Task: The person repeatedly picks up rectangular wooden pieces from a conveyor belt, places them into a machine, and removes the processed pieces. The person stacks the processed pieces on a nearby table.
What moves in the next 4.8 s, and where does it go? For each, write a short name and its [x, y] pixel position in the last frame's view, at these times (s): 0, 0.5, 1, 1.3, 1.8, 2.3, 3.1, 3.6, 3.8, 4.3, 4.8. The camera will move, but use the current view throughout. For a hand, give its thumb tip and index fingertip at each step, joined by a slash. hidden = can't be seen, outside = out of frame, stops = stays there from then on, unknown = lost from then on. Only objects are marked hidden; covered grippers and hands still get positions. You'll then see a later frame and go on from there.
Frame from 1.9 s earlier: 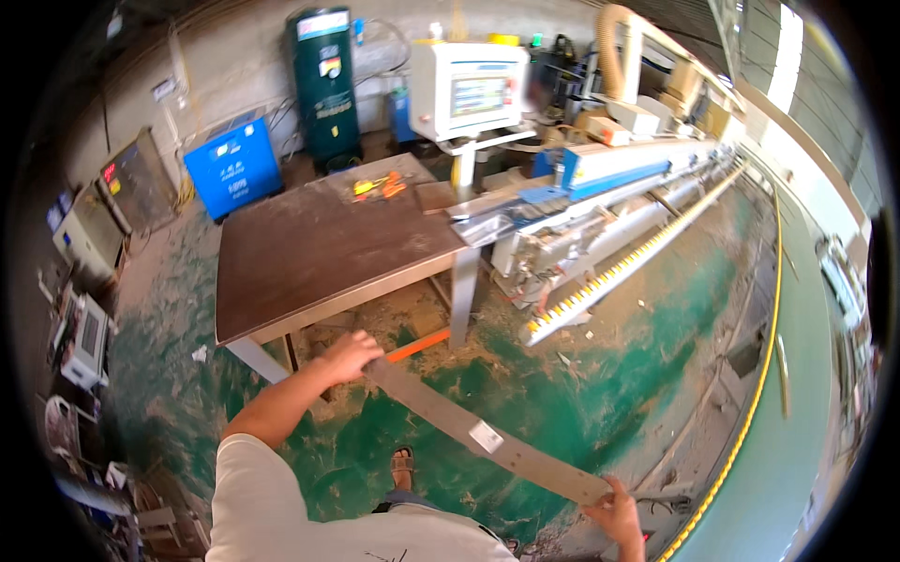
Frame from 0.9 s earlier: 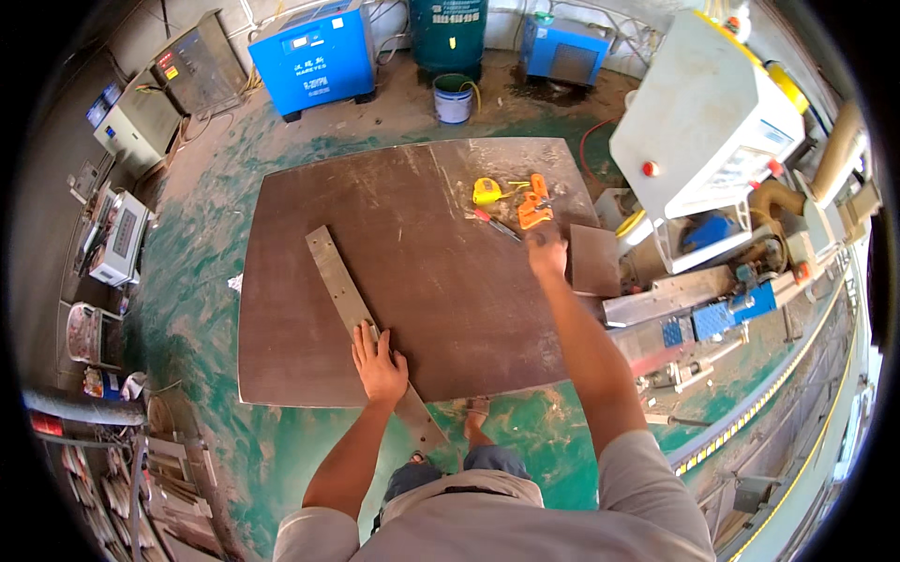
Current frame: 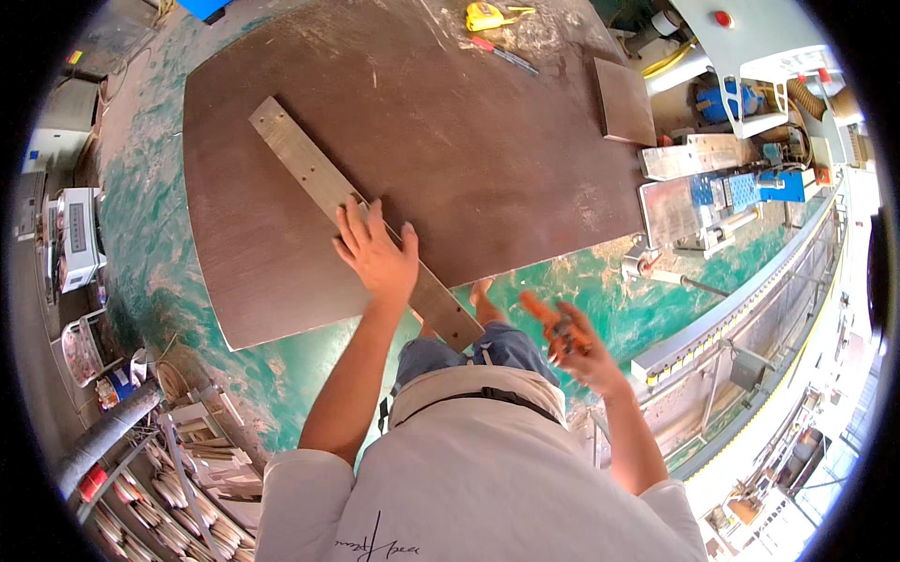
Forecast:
brown drilled plank with white label: [363, 229] [361, 234] [366, 236] [365, 236] [367, 241] [365, 232] [335, 259] [325, 275] stops
orange edge trimmer: [557, 329] [492, 342] [494, 342] [491, 340] [497, 345] [476, 362] [502, 351] [478, 336] stops
left hand: [400, 225]/[373, 199] [347, 184]/[331, 159] [346, 183]/[330, 158] [346, 182]/[331, 158] [349, 181]/[335, 159] [336, 168]/[299, 157] [369, 299]/[394, 265] [379, 324]/[385, 280] stops
right hand: [559, 350]/[558, 306] [499, 360]/[494, 347] [501, 366]/[497, 344] [500, 361]/[496, 348] [497, 322]/[480, 331] [480, 328]/[459, 334] [509, 360]/[505, 340] [489, 355]/[489, 343] [490, 355]/[490, 345] [493, 354]/[490, 344] [492, 348]/[488, 339]

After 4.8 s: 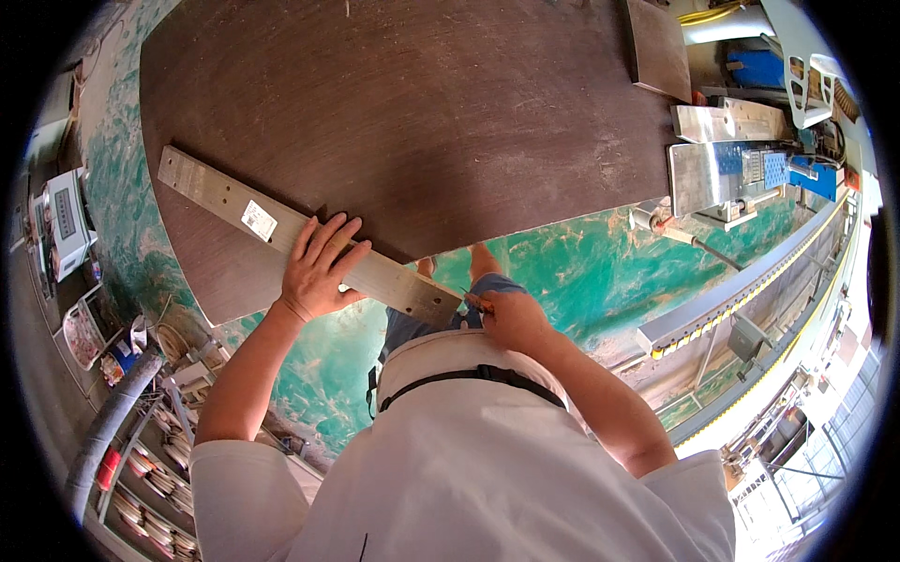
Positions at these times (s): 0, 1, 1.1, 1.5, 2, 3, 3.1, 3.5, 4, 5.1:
brown drilled plank with white label: [301, 237] [472, 204] [485, 194] [640, 169] [666, 152] [724, 150] [729, 155] [726, 152] hidden hidden
orange edge trimmer: [478, 303] outside stops
left hand: [359, 290]/[365, 246] [540, 230]/[529, 174] [556, 228]/[549, 171] [550, 208]/[563, 147] [537, 203]/[536, 147] [653, 176]/[661, 154] [666, 173]/[671, 160] [697, 160]/[695, 147] [692, 286]/[677, 272] [512, 481]/[527, 475]
right hand: [492, 313]/[488, 302] [645, 185]/[626, 175] [650, 193]/[631, 182] [709, 203]/[704, 193] [698, 169]/[705, 160] [750, 165]/[751, 155] [753, 174]/[753, 163] [696, 325]/[696, 312] [510, 457]/[511, 451] [469, 503]/[472, 492]

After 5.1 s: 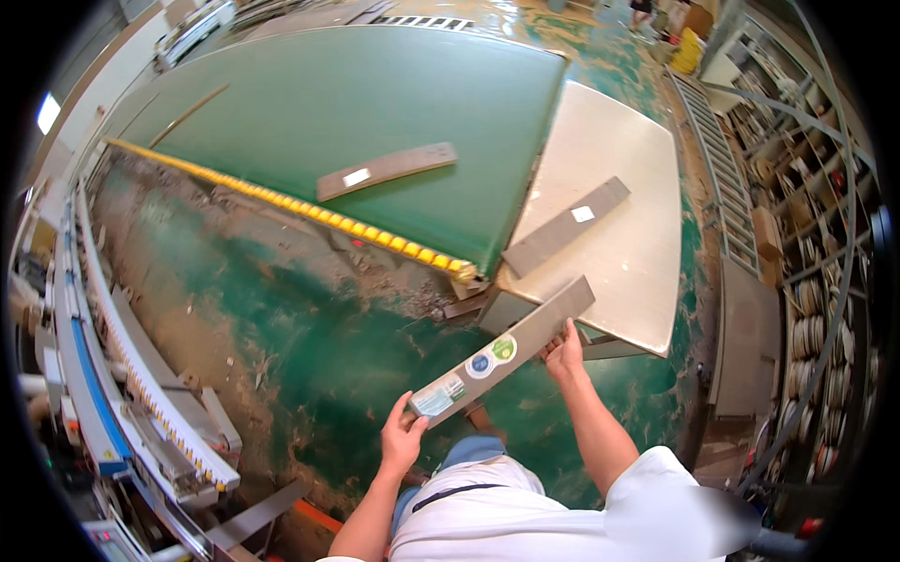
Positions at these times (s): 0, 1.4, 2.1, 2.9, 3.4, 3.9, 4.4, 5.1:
brown plank with round stickers: [499, 353] [184, 560] [151, 524] [140, 517] hidden hidden hidden hidden
medium brown plank with white label: [567, 226] [567, 226] [567, 226] [567, 226] [567, 226] [567, 226] [571, 217] [232, 386]
short brown drilled plank: [387, 169] [387, 169] [387, 169] [387, 169] [387, 169] [578, 239] [608, 289] [411, 330]
left hand: [426, 421]/[410, 396] outside [229, 551]/outside [180, 505]/[189, 515] [346, 524]/[339, 517] [374, 429]/[369, 426] [537, 266]/[531, 239] [297, 499]/[269, 491]
right hand: [564, 323]/[550, 324] [195, 522]/[190, 505] [165, 490]/[164, 486] [178, 439]/[179, 434] [407, 488]/[417, 490] [543, 234]/[575, 232] [581, 321]/[600, 303] [406, 326]/[390, 324]

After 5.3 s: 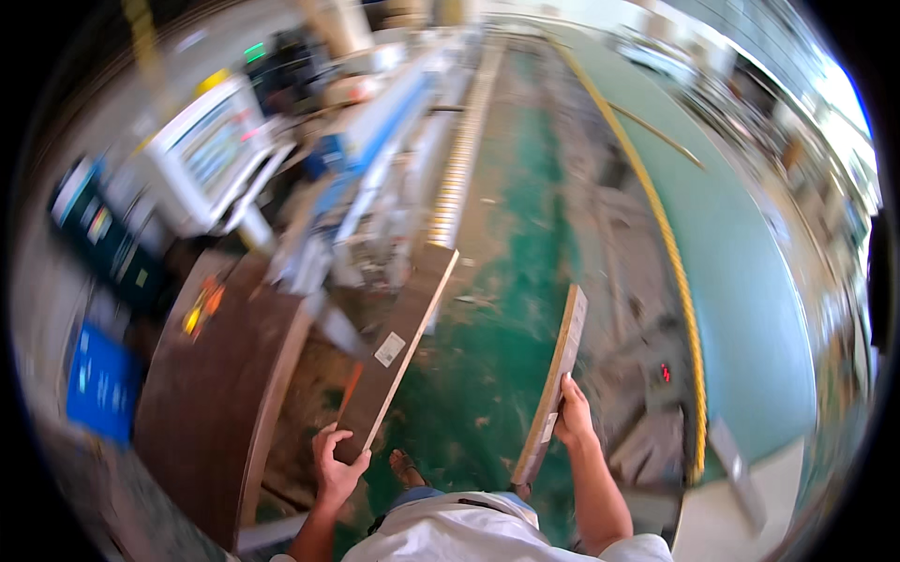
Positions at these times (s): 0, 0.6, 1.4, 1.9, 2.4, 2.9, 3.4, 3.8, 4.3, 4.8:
medium brown plank with white label: [397, 348] [247, 384] [248, 380] [250, 386] [248, 381] [258, 360] [288, 305] [300, 310] [302, 303] [300, 275]
short brown drilled plank: [554, 386] [307, 268] [299, 245] [313, 221] [332, 201] hidden hidden hidden hidden hidden
left hand: [367, 454]/[350, 436] [270, 459]/[248, 449] [280, 401]/[238, 397] [279, 408]/[236, 397] [268, 407]/[235, 398] [269, 396]/[241, 384] [298, 332]/[276, 316] [277, 383]/[250, 369] [279, 384]/[251, 370] [284, 362]/[259, 347]
right hand: [566, 376]/[551, 373] [328, 259]/[330, 263] [323, 266]/[340, 247] [336, 237]/[341, 231] [358, 204]/[360, 201] [415, 321]/[425, 318] [187, 203]/[207, 194] [194, 194]/[203, 195] [332, 264]/[336, 264] [322, 267]/[338, 252]

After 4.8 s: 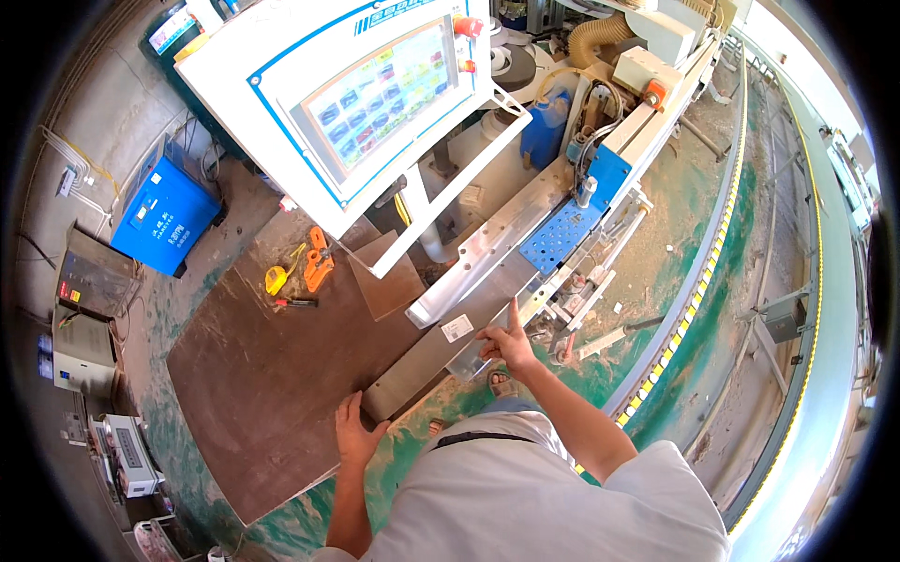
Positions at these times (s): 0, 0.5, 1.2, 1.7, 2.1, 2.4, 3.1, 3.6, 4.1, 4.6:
medium brown plank with white label: [456, 330] [473, 312] [519, 276] [514, 265] hidden hidden hidden hidden hidden hidden
long brown plank with white label: hidden hidden hidden hidden outside outside outside outside outside [406, 438]
left hand: [386, 425]/[360, 394] [398, 414]/[376, 380] [471, 345]/[450, 312] [511, 292]/[503, 266] [506, 469]/[492, 468] [479, 500]/[481, 493] outside outside [298, 500]/[289, 474] [303, 496]/[288, 479]
right hand: [491, 331]/[517, 304] [510, 314]/[529, 289] [571, 248]/[571, 233] [640, 479]/[644, 468] outside outside outside outside [588, 515]/[618, 504] [500, 355]/[523, 328]

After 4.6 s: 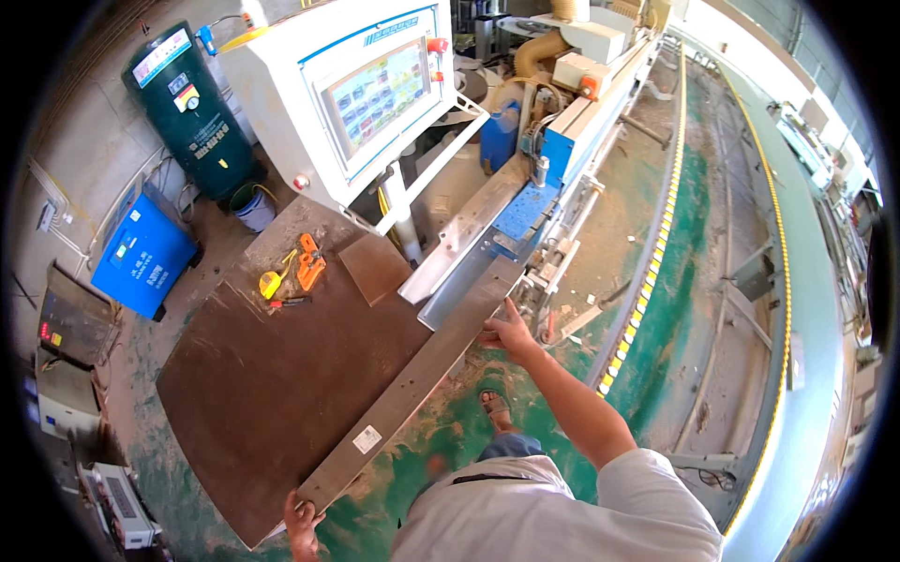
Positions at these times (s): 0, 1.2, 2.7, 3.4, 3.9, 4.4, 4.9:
long brown plank with white label: [419, 381] [464, 260] [497, 262] hidden hidden hidden hidden
square brown panel with white label: [796, 361] [796, 361] [796, 361] outside outside outside outside
left hand: [311, 503]/[293, 489] [355, 454]/[328, 425] [466, 280]/[452, 289] [553, 547]/[554, 540] outside outside outside
right hand: [490, 321]/[507, 299] [512, 252]/[515, 237] outside/[608, 559] outside outside outside outside

